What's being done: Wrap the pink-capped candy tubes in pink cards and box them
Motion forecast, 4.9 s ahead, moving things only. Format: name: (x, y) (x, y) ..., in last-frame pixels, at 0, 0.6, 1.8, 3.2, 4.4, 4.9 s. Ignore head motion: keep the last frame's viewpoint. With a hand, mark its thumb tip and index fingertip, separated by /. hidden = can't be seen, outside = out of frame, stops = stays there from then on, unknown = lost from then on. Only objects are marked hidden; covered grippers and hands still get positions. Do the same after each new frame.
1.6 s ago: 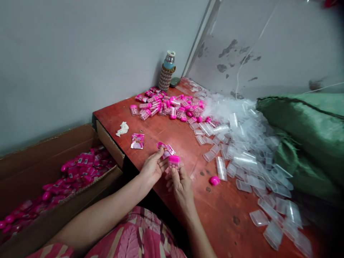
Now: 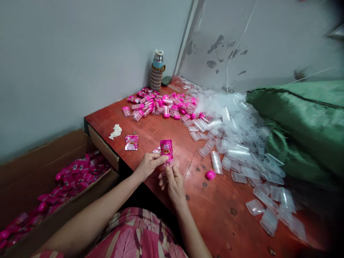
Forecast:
pink-capped candy tube: (168, 162) (166, 163) (162, 168) hidden hidden hidden
pink printed card: (167, 149) (164, 151) (161, 158) hidden hidden hidden
pink printed card: hidden hidden hidden (162, 151) (154, 154) hidden
small bunch of pink-capped candy tubes: (170, 112) (170, 112) (170, 112) (170, 112) (168, 110) (156, 124)
left hand: (168, 157)/(166, 165) (168, 160)/(166, 165) (165, 165)/(161, 176) (159, 152)/(162, 149) (151, 157)/(146, 166) unknown
right hand: (167, 166)/(164, 169) (165, 167)/(162, 169) (164, 169)/(159, 175) (169, 158)/(170, 159) (168, 109)/(173, 111) (185, 106)/(191, 104)

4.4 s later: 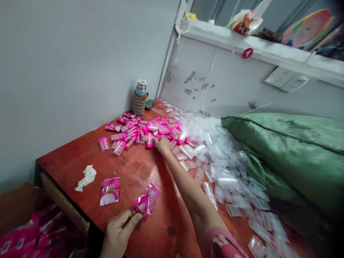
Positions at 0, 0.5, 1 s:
small bunch of pink-capped candy tubes: (154, 140) (142, 158) (142, 158)
handful of pink-capped candy tubes: (175, 136) (174, 137) (160, 147)
right hand: (154, 138)/(159, 139) (170, 134)/(176, 130) (159, 154)/(160, 145)

